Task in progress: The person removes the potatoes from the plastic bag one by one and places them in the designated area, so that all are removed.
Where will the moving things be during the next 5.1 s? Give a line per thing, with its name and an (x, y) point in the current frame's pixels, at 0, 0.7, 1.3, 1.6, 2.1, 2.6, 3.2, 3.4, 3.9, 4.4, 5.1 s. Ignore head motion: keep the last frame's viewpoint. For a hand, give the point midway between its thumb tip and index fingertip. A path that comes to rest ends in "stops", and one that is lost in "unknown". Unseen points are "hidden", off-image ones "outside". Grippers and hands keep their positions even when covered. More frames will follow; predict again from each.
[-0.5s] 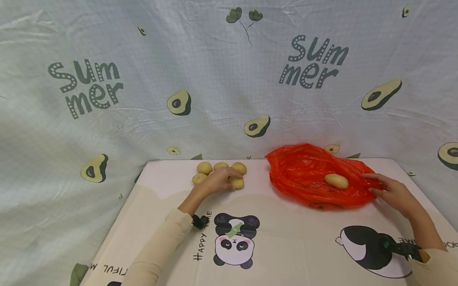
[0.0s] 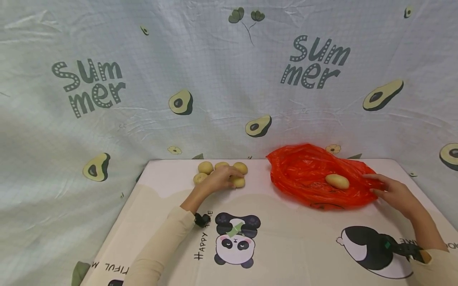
oblong yellow potato: (337, 181) (337, 181) (337, 181) (337, 181) (337, 181) (337, 181) (338, 180) (338, 181) (338, 180) (339, 171) (335, 172)
left hand: (236, 182) (237, 180) (268, 172) (288, 169) (313, 170) (330, 174) (339, 180) (337, 181) (339, 181) (339, 171) (335, 171)

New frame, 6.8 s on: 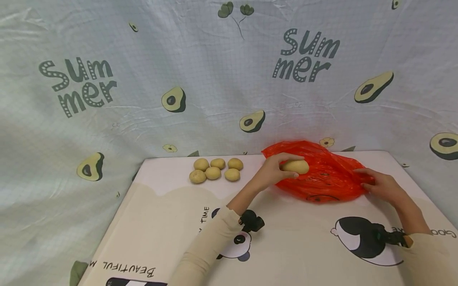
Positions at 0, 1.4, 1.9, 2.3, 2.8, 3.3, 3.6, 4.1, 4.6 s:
oblong yellow potato: (296, 167) (255, 174) (239, 176) (232, 177) (225, 178) (224, 183) (224, 183) (229, 185) hidden
left hand: (298, 167) (257, 174) (241, 177) (235, 177) (227, 179) (225, 183) (225, 184) (231, 186) unknown

